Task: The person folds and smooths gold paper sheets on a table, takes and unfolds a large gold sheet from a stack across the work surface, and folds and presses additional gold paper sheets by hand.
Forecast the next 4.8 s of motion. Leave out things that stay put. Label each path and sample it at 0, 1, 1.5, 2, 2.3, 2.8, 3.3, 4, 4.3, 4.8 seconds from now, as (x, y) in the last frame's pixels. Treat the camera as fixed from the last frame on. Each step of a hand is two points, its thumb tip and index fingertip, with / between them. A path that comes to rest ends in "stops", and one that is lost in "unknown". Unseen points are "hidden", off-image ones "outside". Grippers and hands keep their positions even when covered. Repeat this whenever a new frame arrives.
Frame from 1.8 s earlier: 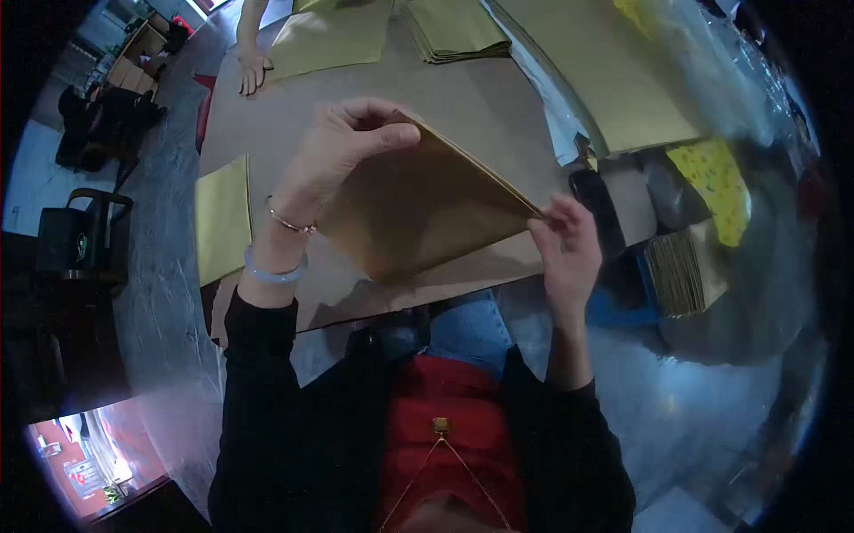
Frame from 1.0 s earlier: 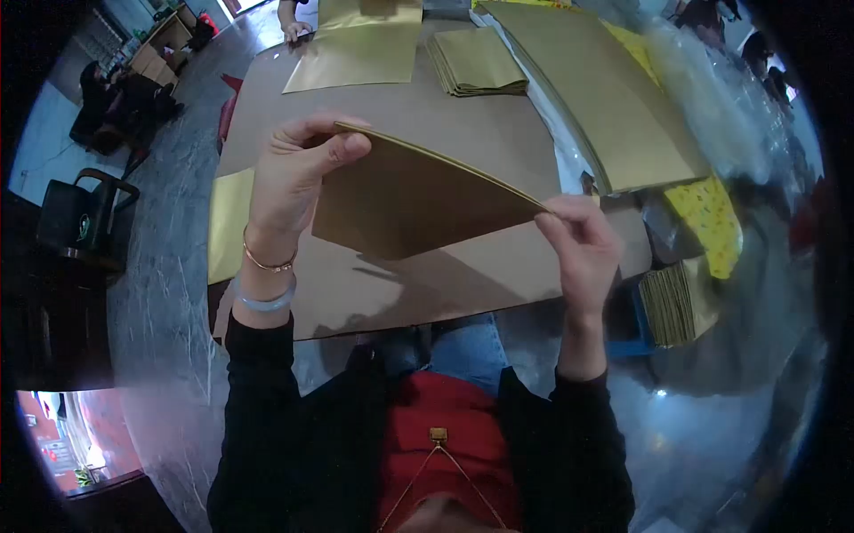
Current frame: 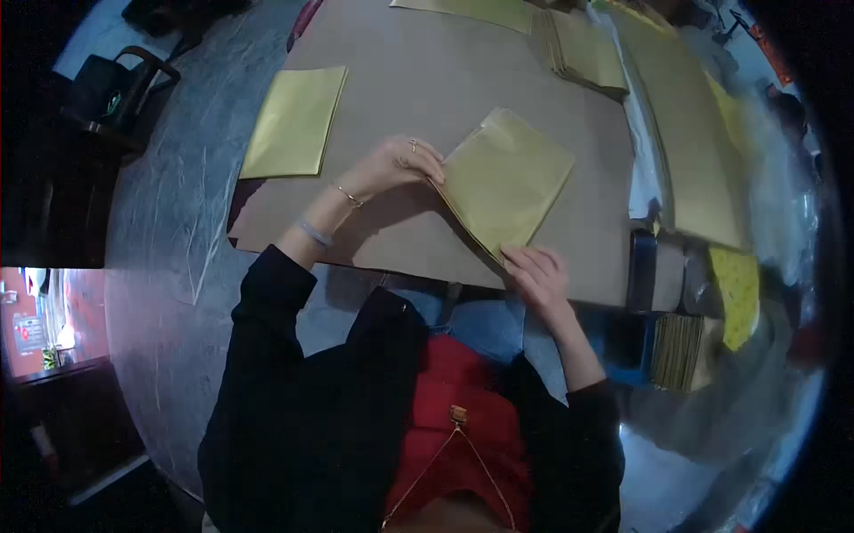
left hand: (428, 182)/(439, 179) (412, 225)/(424, 221) (411, 229)/(420, 218) (381, 192)/(389, 179) (456, 249)/(453, 223) (458, 252)/(459, 229) (486, 253)/(469, 218) (488, 251)/(466, 217) (492, 255)/(457, 216) (495, 255)/(454, 206)
right hand: (513, 268)/(509, 261) (509, 283)/(508, 275) stops

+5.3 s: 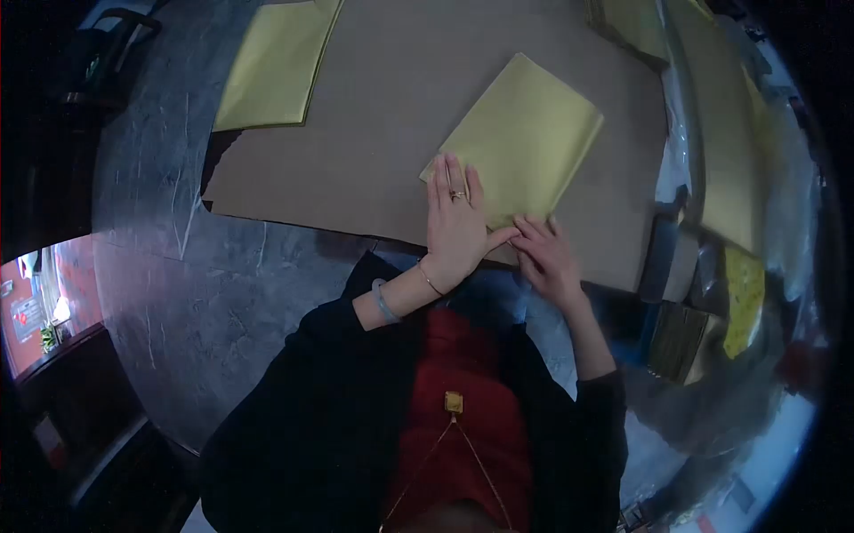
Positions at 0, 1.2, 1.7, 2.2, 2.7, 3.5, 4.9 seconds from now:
left hand: (515, 229)/(467, 167) (465, 210)/(439, 164) (453, 205)/(430, 161) (422, 189)/(419, 156) (420, 195)/(432, 175) (443, 214)/(449, 191) (506, 231)/(470, 170)
right hand: (520, 253)/(515, 238) (515, 248)/(522, 230) (514, 244)/(518, 229) (514, 246)/(515, 234) (508, 255)/(499, 235) (507, 259)/(492, 233) (546, 203)/(560, 174)

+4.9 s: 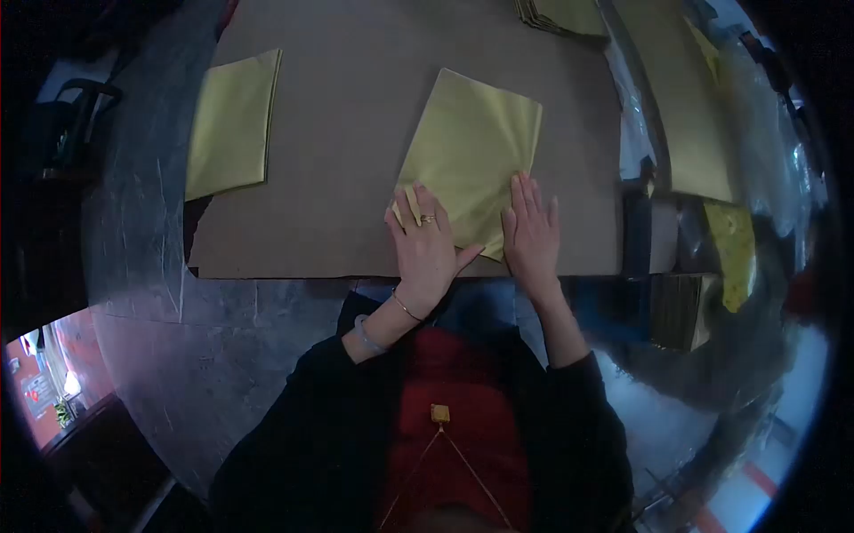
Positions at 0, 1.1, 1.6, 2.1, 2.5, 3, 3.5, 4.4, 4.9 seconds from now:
right hand: (508, 210)/(516, 179) (523, 132)/(546, 113) (457, 214)/(448, 175) (513, 110)/(515, 81) (452, 171)/(441, 131) (444, 194)/(428, 162) (444, 197)/(426, 166) (444, 197)/(428, 165) (435, 204)/(418, 173)

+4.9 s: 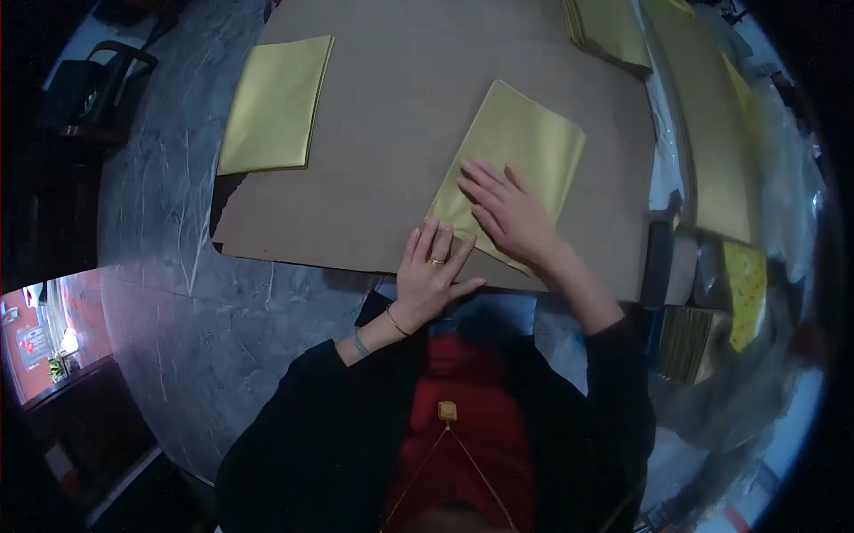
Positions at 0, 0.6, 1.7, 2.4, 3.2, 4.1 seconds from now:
folded gold paper sheet: (507, 175) (517, 175) (517, 193) (491, 187) (264, 95) (269, 103)
left hand: (479, 278)/(469, 239) (478, 280)/(474, 241) (484, 288)/(477, 241) (525, 281)/(545, 253) (219, 131)/(226, 123) (224, 144)/(230, 143)
right hand: (475, 212)/(461, 180) (492, 171)/(480, 137) (588, 111)/(595, 89) (564, 173)/(567, 189) (532, 178)/(520, 185) (539, 190)/(527, 197)

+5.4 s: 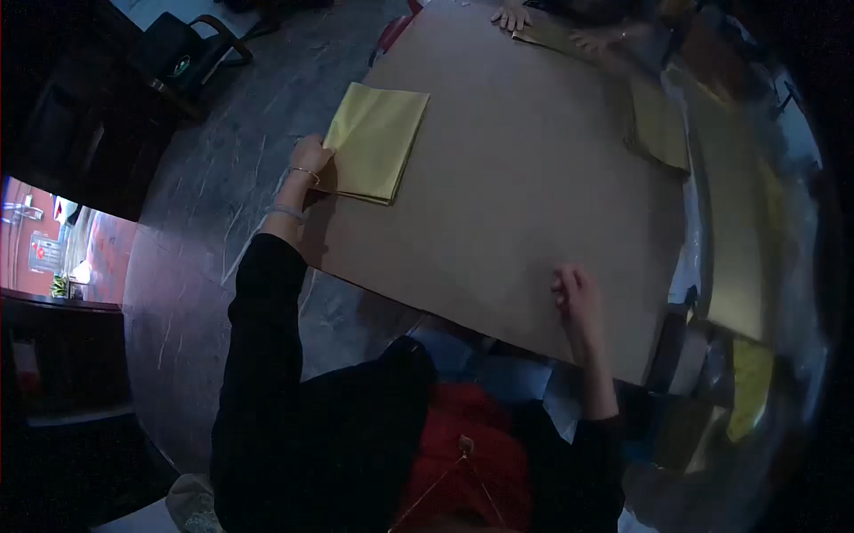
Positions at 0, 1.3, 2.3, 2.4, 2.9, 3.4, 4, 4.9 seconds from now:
large gold paper sheet: (731, 213) (731, 213) (759, 266) stops
left hand: (334, 150)/(322, 145) (317, 150)/(324, 136) (685, 251)/(702, 247) (702, 275)/(714, 272) (719, 289)/(718, 285) (723, 285)/(719, 280) (720, 282)/(717, 277) (718, 290)/(721, 284)
right hand: (565, 270)/(555, 274) (567, 272)/(557, 274) (714, 320)/(718, 305) (718, 318)/(721, 305) (715, 317)/(718, 310) (718, 317)/(721, 312) (722, 315)/(729, 308) (727, 312)/(726, 311)

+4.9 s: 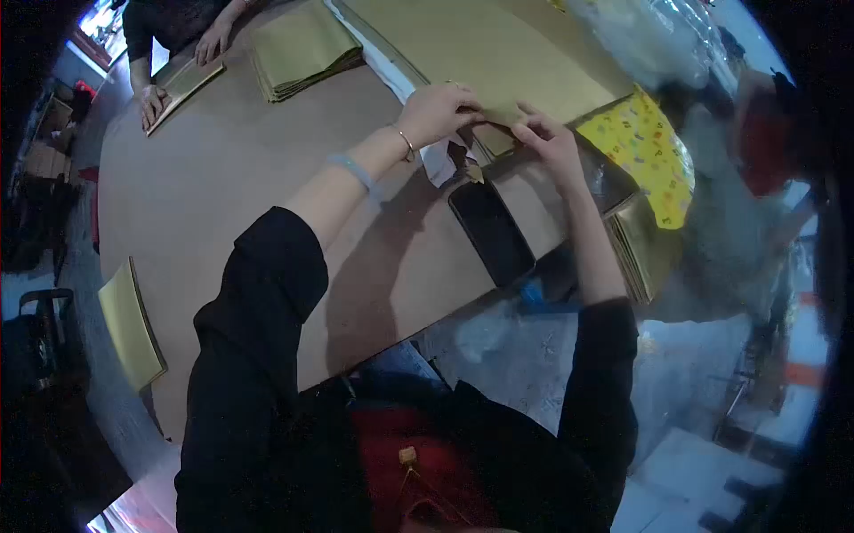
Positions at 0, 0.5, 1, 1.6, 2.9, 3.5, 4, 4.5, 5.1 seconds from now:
large gold paper sheet: (496, 47) (493, 34) (485, 21) (533, 32) (161, 236) (226, 185) (256, 179) (249, 177) (241, 234)
left hand: (480, 117)/(481, 107) (482, 106)/(502, 84) outside unknown
right hand: (516, 126)/(517, 125) (524, 112)/(519, 99) (530, 128)/(559, 98) (667, 124)/(656, 102) unknown

